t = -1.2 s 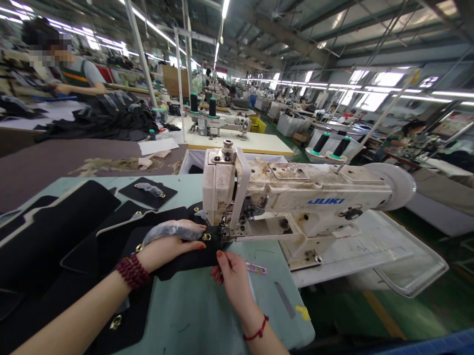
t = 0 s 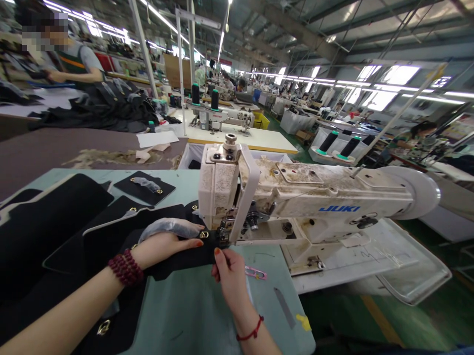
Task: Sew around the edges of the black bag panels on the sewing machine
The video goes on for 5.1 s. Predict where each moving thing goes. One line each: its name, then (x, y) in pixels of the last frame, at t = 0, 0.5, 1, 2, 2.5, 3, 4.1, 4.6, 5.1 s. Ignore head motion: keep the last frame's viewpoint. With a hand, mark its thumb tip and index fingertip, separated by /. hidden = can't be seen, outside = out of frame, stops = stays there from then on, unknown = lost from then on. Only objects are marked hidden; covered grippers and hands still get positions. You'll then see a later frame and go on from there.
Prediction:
black bag panel with plastic-wrapped handle: (172, 248) (178, 243) (177, 246) (176, 242) (175, 246) (177, 248) (176, 262) stops
left hand: (201, 241)/(204, 230) (198, 238)/(196, 242) (207, 249)/(208, 253) (211, 236)/(202, 250) (212, 234)/(202, 252) (214, 235)/(209, 246) stops
right hand: (217, 247)/(216, 267) (217, 237)/(213, 256) (217, 238)/(213, 257) (216, 239)/(211, 251) (231, 254)/(226, 264) (418, 145)/(404, 171) (423, 186)/(413, 192) (412, 170)/(412, 180) unknown

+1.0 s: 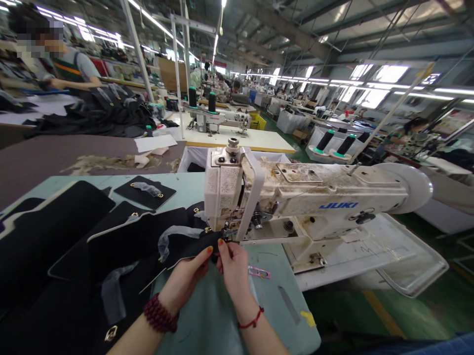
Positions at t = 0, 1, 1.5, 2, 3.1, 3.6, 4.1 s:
black bag panel with plastic-wrapped handle: (181, 248) (180, 245) (180, 249) (182, 250) (181, 264) stops
left hand: (212, 250)/(213, 254) (215, 238)/(207, 252) (216, 235)/(207, 253) stops
right hand: (221, 239)/(218, 258) (220, 241)/(215, 252) (236, 254)/(231, 264) (410, 142)/(398, 167) (417, 181)/(408, 187) (406, 166)/(406, 175) unknown

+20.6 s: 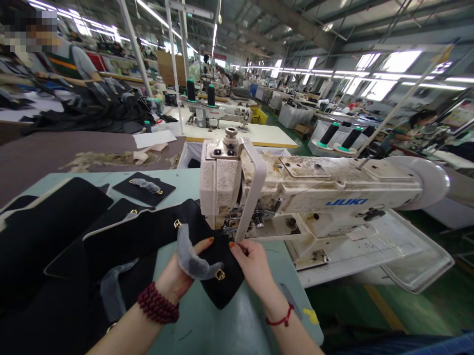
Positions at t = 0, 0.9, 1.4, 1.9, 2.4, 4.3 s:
black bag panel with plastic-wrapped handle: (208, 254) (203, 247) (201, 245) (199, 245) (200, 236) hidden
left hand: (208, 241)/(204, 229) (208, 222)/(208, 219) (203, 269)/(208, 271) (211, 265)/(210, 270) (213, 254)/(212, 264) unknown
right hand: (231, 243)/(234, 260) (219, 253)/(218, 267) (221, 266)/(216, 278) (223, 266)/(216, 281) (221, 254)/(216, 268) unknown

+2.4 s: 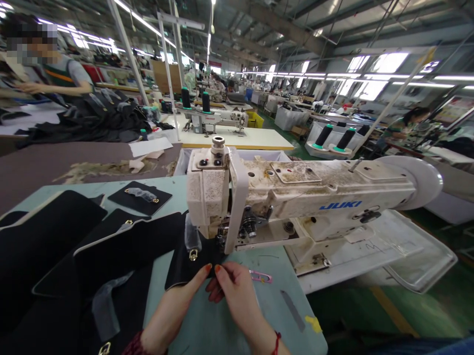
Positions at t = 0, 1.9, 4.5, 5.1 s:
black bag panel with plastic-wrapped handle: (195, 246) hidden (172, 256) (180, 258)

